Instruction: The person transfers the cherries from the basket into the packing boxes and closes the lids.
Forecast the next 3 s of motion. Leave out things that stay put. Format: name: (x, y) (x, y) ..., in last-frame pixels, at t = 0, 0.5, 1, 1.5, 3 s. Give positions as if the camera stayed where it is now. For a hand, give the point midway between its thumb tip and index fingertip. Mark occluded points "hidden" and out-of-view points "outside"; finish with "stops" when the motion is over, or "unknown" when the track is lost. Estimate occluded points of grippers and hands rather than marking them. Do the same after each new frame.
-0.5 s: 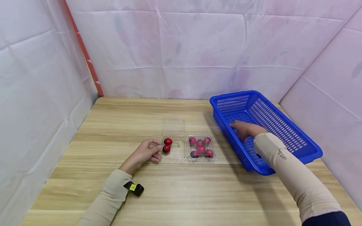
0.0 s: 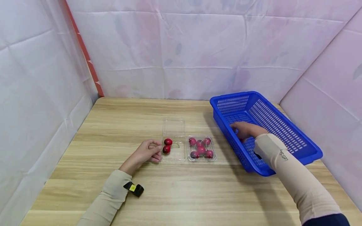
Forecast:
pair of red cherries: (236, 132) (236, 131) (237, 130) (238, 127) (222, 121)

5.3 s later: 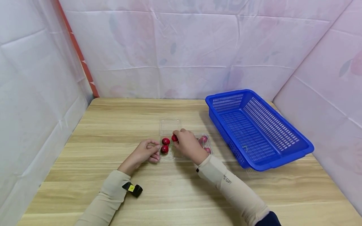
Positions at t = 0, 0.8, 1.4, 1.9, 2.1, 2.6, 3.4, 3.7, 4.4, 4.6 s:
right hand: (179, 141) (179, 142) (179, 148) (180, 150) (180, 150) (179, 150) (175, 151) (183, 150) (212, 139) (220, 137)

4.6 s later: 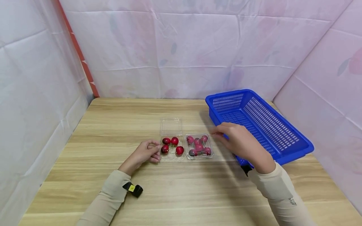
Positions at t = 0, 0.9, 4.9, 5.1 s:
right hand: (220, 137) (241, 126) unknown

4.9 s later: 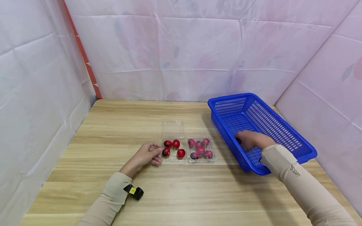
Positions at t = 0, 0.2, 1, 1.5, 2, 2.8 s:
pair of red cherries: hidden (239, 140) (239, 137) (240, 135) (241, 128) (233, 123)

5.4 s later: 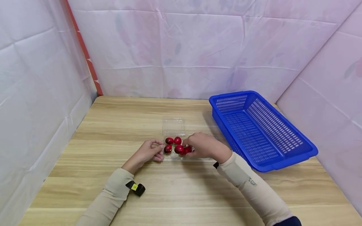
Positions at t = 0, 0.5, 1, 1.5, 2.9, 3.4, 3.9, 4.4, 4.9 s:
pair of red cherries: (183, 149) (177, 151) (176, 150) (178, 150) hidden (177, 151) stops
left hand: (168, 147) (168, 147) (168, 147) (168, 147) (169, 147) (168, 147) (168, 147) (160, 144) (167, 122)
right hand: (192, 155) (185, 157) (184, 154) (181, 142) unknown

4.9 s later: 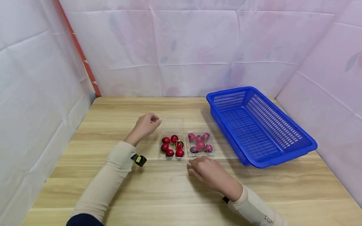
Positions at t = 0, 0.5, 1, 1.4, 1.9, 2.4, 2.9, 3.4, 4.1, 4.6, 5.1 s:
left hand: (164, 121) (168, 121) (168, 122) (167, 120) (171, 132) (168, 140) (171, 149) (170, 152) stops
right hand: (195, 171) (193, 170) (191, 170) (190, 170) (191, 170) (189, 170) (186, 172) (193, 166) (188, 165) stops

